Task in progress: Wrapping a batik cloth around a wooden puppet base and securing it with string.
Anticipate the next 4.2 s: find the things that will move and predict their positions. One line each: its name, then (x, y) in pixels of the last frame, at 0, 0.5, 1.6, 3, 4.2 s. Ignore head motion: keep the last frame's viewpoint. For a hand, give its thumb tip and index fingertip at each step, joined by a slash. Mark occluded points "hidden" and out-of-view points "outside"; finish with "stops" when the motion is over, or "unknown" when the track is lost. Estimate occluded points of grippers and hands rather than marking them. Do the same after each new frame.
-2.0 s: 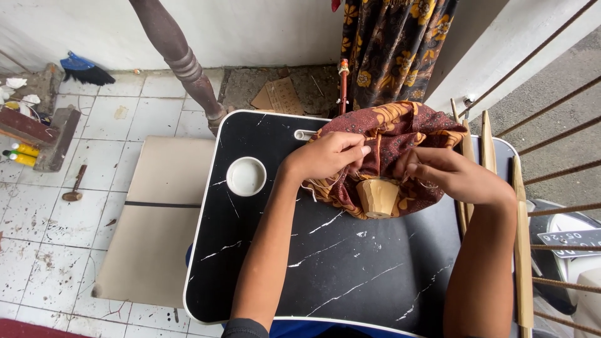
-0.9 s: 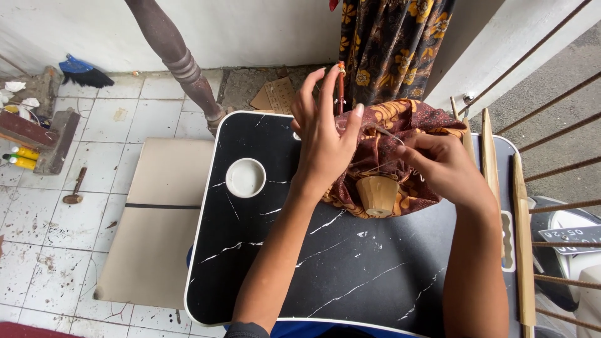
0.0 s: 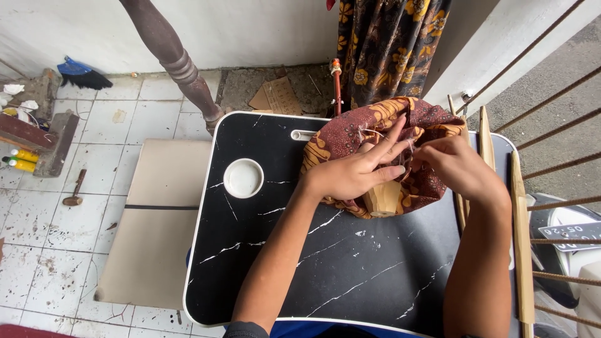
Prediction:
thin white string: (399, 155) (380, 150) (391, 179) (384, 164) (395, 144)
left hand: (400, 167)/(402, 120) (346, 138)/(357, 130) (386, 173)/(369, 182) (377, 143)/(369, 158) (390, 133)/(398, 128)
right hand: (419, 151)/(413, 171) (413, 153)/(411, 169) (400, 177)/(407, 185) (399, 154)/(409, 170) (404, 137)/(400, 128)

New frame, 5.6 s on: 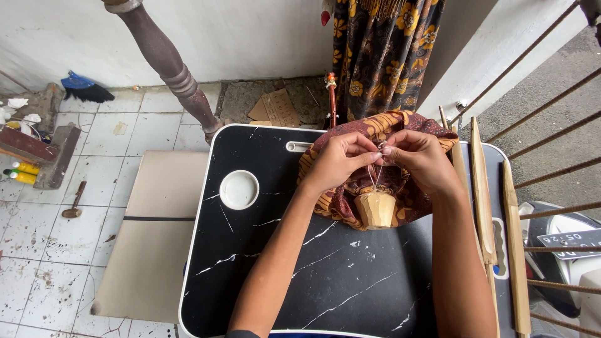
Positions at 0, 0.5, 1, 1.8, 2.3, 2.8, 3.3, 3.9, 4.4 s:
left hand: (380, 158)/(379, 149) (378, 157)/(374, 146) (377, 156)/(375, 147) (378, 150)/(371, 142) (376, 150)/(368, 143) (377, 152)/(373, 146) (375, 153)/(373, 148) (372, 148)/(369, 142) (366, 140)/(369, 139)
right hand: (380, 150)/(382, 146) (383, 150)/(383, 143) (379, 151)/(378, 147) (378, 167)/(373, 152) (378, 146)/(375, 145) (386, 142)/(379, 144) (391, 141)/(382, 145) (378, 158)/(377, 156) (382, 151)/(382, 148)

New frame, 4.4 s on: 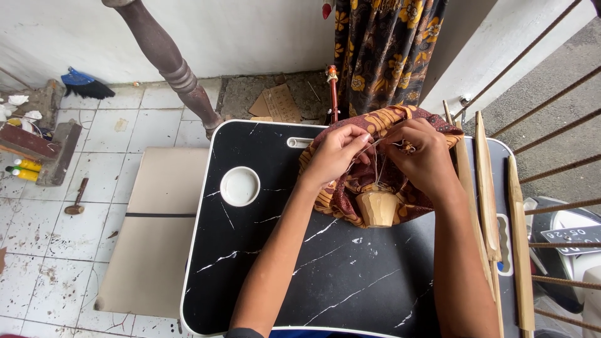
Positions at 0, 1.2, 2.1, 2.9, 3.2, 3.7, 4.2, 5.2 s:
maroon and orange batik cloth: (379, 127) (379, 127) (379, 127) (379, 127) (379, 127) (379, 156) (372, 172) (381, 150)
wooden puppet body with red arms: (377, 204) (377, 204) (377, 204) (377, 204) (377, 204) (377, 204) (379, 210) (372, 131)
thin white string: (376, 158) (382, 181) (374, 190) (377, 189) (377, 186) (374, 193) (374, 193) hidden
left hand: (369, 136)/(372, 136) (360, 184)/(357, 191) (344, 179)/(337, 186) (341, 181)/(339, 190) (353, 173)/(348, 178) (347, 136)/(340, 122) (346, 146)/(330, 148) (374, 125)/(361, 120)
right hand: (386, 147)/(385, 145) (400, 182)/(401, 185) (413, 194)/(410, 193) (411, 190)/(406, 191) (406, 179)/(403, 171) (389, 171)/(393, 116) (406, 181)/(396, 170) (362, 187)/(385, 111)

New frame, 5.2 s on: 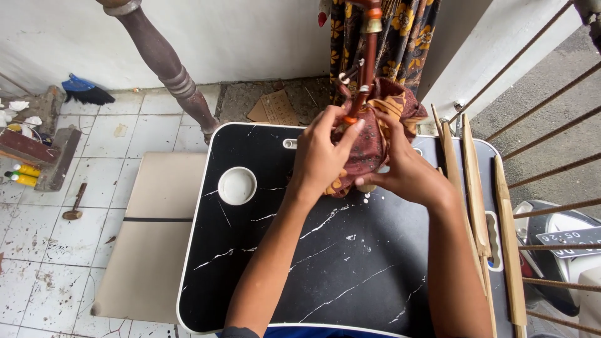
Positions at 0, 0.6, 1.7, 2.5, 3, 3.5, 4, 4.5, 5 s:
maroon and orange batik cloth: (369, 148) (353, 158) (352, 185) (345, 176) (337, 196) (337, 189) (339, 180) (340, 168) (360, 169)
wooden puppet body with red arms: (357, 127) (358, 136) (340, 152) (321, 149) (325, 164) (330, 161) (337, 152) (341, 145) (353, 199)
left hand: (361, 123)/(350, 119) (340, 120)/(350, 109) (317, 108)/(320, 110) (317, 113)/(314, 105) (337, 123)/(333, 110) (288, 148)/(295, 131) (307, 139)/(309, 129) (315, 122)/(305, 97) (354, 183)/(357, 148)
right hand: (352, 184)/(373, 111) (357, 163)/(367, 109) (398, 167)/(400, 106) (357, 190)/(354, 158) (350, 198)/(337, 137) (354, 188)/(365, 167) (359, 185)/(365, 155) (361, 172)/(365, 140) (365, 155)/(375, 137)

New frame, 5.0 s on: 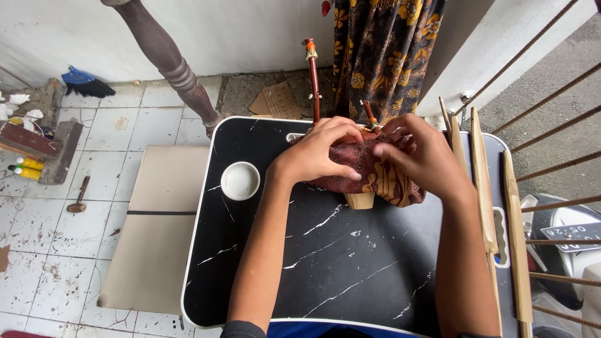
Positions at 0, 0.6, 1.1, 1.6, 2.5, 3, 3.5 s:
maroon and orange batik cloth: (366, 164) (347, 155) (354, 162) (364, 160) (408, 191) stops
left hand: (360, 179)/(363, 143) (328, 138)/(328, 130) (345, 133)/(343, 123) (356, 110)/(356, 111) (448, 87)/(439, 108) outside unknown
right hand: (372, 150)/(382, 132) (369, 170)/(367, 152) (369, 161)/(379, 121) (377, 137)/(380, 120) (527, 110)/(536, 81) unknown

